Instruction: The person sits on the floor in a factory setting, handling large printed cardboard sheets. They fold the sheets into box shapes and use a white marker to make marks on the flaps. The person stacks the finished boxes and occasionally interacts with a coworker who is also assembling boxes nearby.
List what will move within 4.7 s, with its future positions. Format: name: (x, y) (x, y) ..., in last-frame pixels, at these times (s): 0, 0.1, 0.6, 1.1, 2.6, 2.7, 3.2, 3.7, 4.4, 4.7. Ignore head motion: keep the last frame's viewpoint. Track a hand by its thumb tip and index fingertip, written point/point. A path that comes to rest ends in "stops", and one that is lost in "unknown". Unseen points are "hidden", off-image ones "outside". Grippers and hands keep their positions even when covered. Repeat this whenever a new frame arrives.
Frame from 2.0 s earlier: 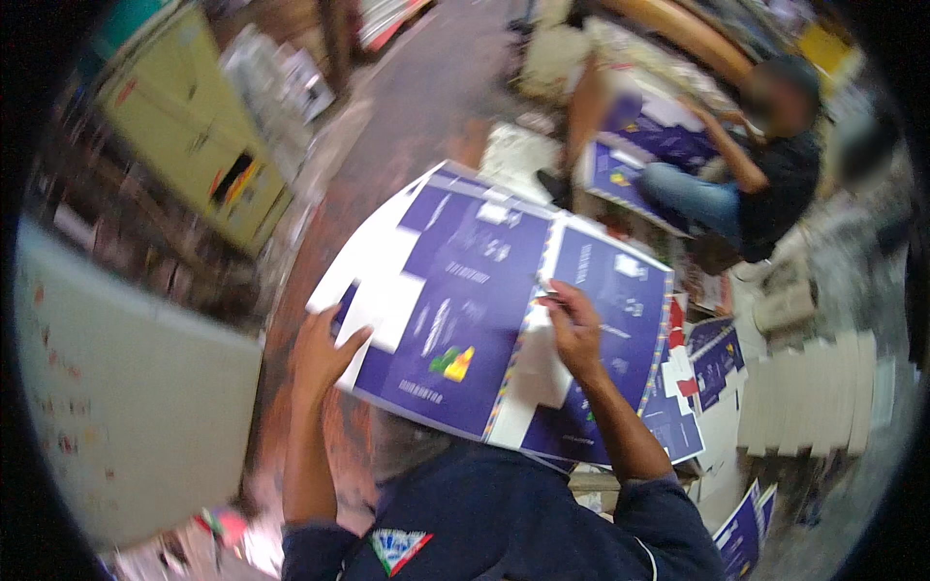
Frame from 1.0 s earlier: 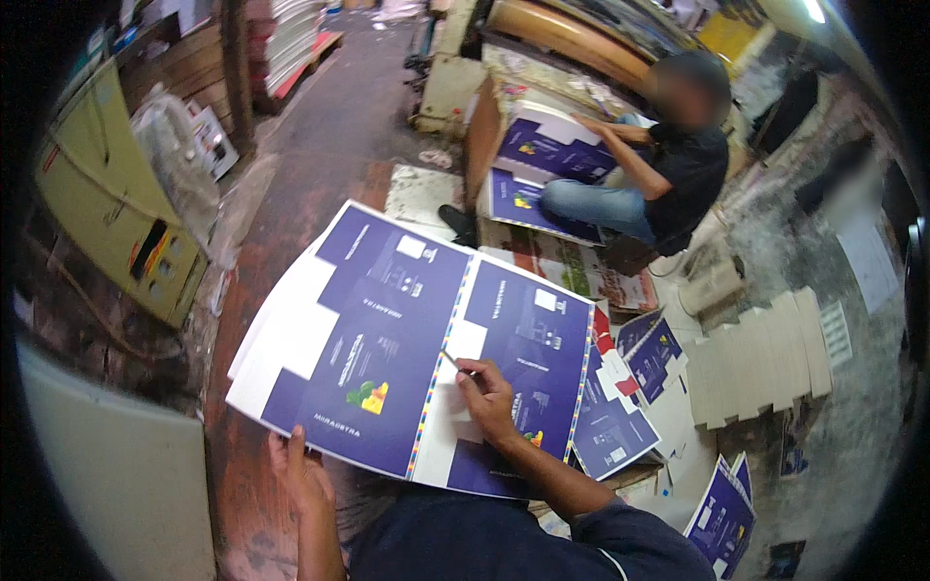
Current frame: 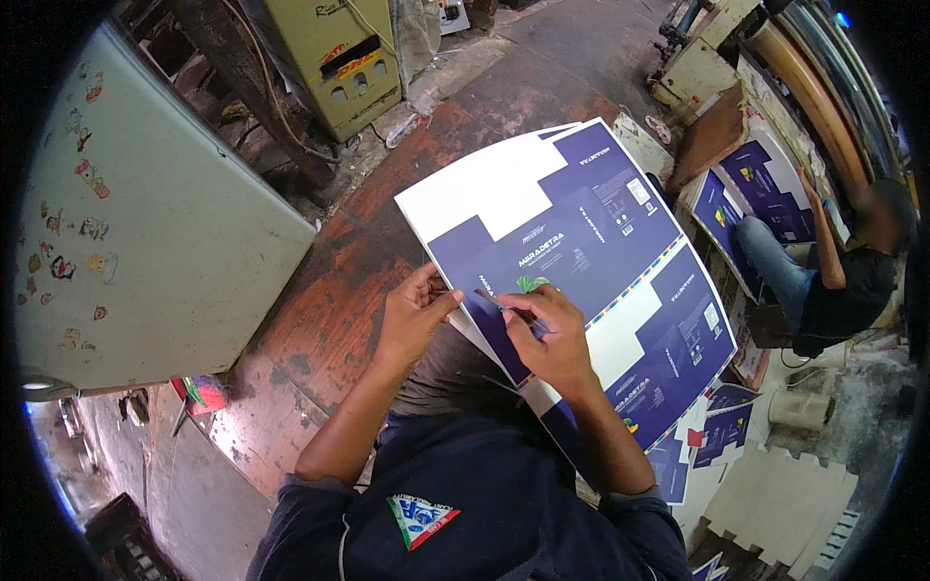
small metal cutter blade: (488, 298) (477, 303) (474, 307) (478, 307) hidden hidden (508, 311) (490, 332) (495, 322) (512, 320)
purple printed cardboard sheet: (538, 240) (536, 238) (560, 228) (554, 233) (543, 228) (558, 233) (571, 232) (569, 233) (563, 229) (559, 228)
purple printed cardboard sheet: (654, 356) (653, 353) (670, 342) (658, 348) (630, 358) (623, 360) (674, 348) (669, 348) (652, 350) (662, 346)
left hand: (458, 293)/(451, 263) (457, 294)/(449, 264) (451, 293)/(440, 264) (455, 291)/(447, 260) (425, 274)/(418, 240) (433, 276)/(425, 238) (451, 278)/(434, 244) (449, 301)/(426, 252) (411, 252)/(396, 212) (417, 258)/(422, 229)
right hand: (516, 317)/(508, 299) (508, 319)/(499, 303) (496, 322)/(487, 305) (498, 320)/(489, 305) (655, 192)/(643, 175) (743, 78)/(728, 62) (494, 367)/(515, 307) (493, 371)/(501, 331) (489, 382)/(504, 331) (500, 380)/(512, 335)

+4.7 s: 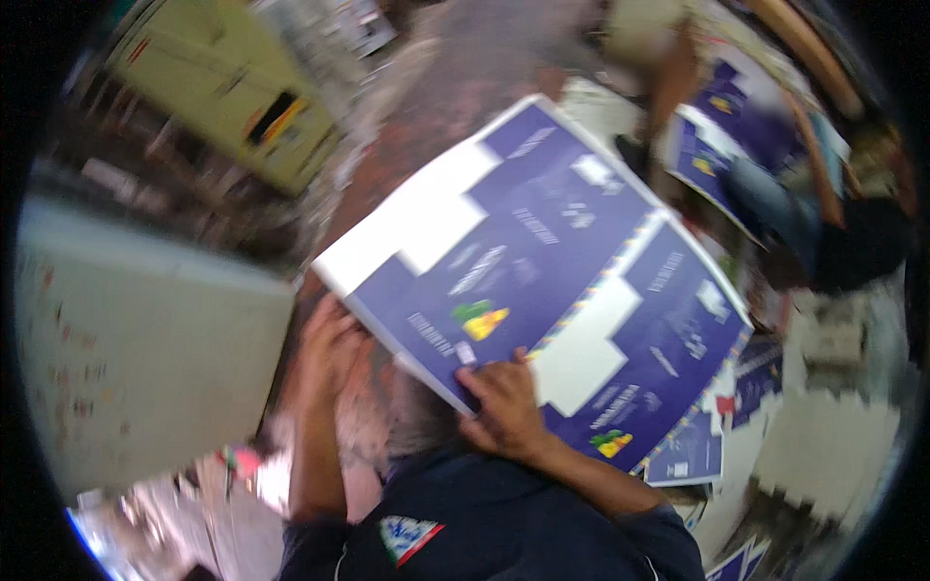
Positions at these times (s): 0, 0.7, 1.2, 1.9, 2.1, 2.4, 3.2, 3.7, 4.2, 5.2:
small metal cutter blade: (465, 354) (456, 360) (450, 357) (470, 363) (473, 360) (463, 363) (697, 51) (716, 262) (617, 382) (622, 428)
purple printed cardboard sheet: (491, 244) (503, 244) (495, 242) (491, 251) (498, 242) (500, 250) (484, 239) (491, 272) (522, 271) (525, 266)
purple printed cardboard sheet: (639, 346) (646, 344) (645, 339) (630, 346) (633, 350) (654, 345) (606, 340) (642, 353) (674, 300) (679, 303)
left hand: (351, 320)/(354, 286) (400, 366)/(390, 343) (383, 359)/(374, 334) (253, 156)/(244, 144) (233, 189)/(226, 184) (329, 330)/(329, 331) (378, 275)/(353, 242) (374, 323)/(371, 301) (412, 324)/(403, 296) (409, 326)/(403, 297)
right hand: (468, 415)/(465, 372) (456, 416)/(459, 372) (455, 415)/(455, 370) (474, 414)/(471, 381) (472, 412)/(473, 379) (464, 418)/(465, 377) (723, 69)/(693, 60) (723, 284)/(712, 269) (625, 403)/(629, 386) (615, 465)/(610, 442)

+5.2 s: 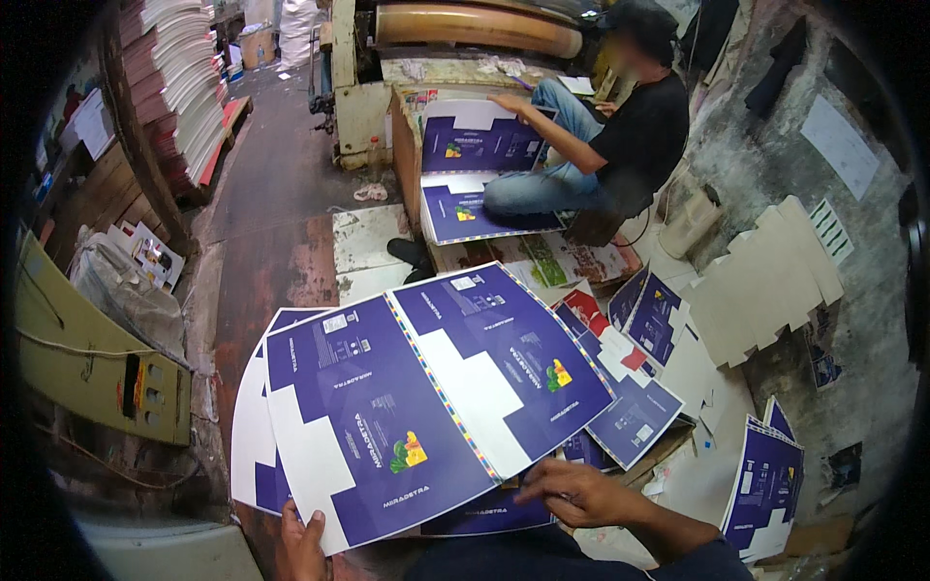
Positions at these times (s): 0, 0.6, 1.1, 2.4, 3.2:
small metal cutter blade: (520, 482) (444, 498) (376, 505) (789, 423) hidden
purple printed cardboard sheet: (371, 418) (357, 419) (324, 350) (449, 347) (739, 486)
purple printed cardboard sheet: (501, 356) (511, 369) (440, 411) (640, 406) (782, 496)
left hand: (321, 516)/(304, 497) (309, 520)/(295, 501) (334, 505)/(317, 478) (433, 500)/(475, 464) (671, 568)/(683, 524)
right hand: (540, 509)/(519, 498) (599, 396)/(594, 402) (399, 534)/(396, 524) (773, 449)/(764, 424) (814, 496)/(818, 506)

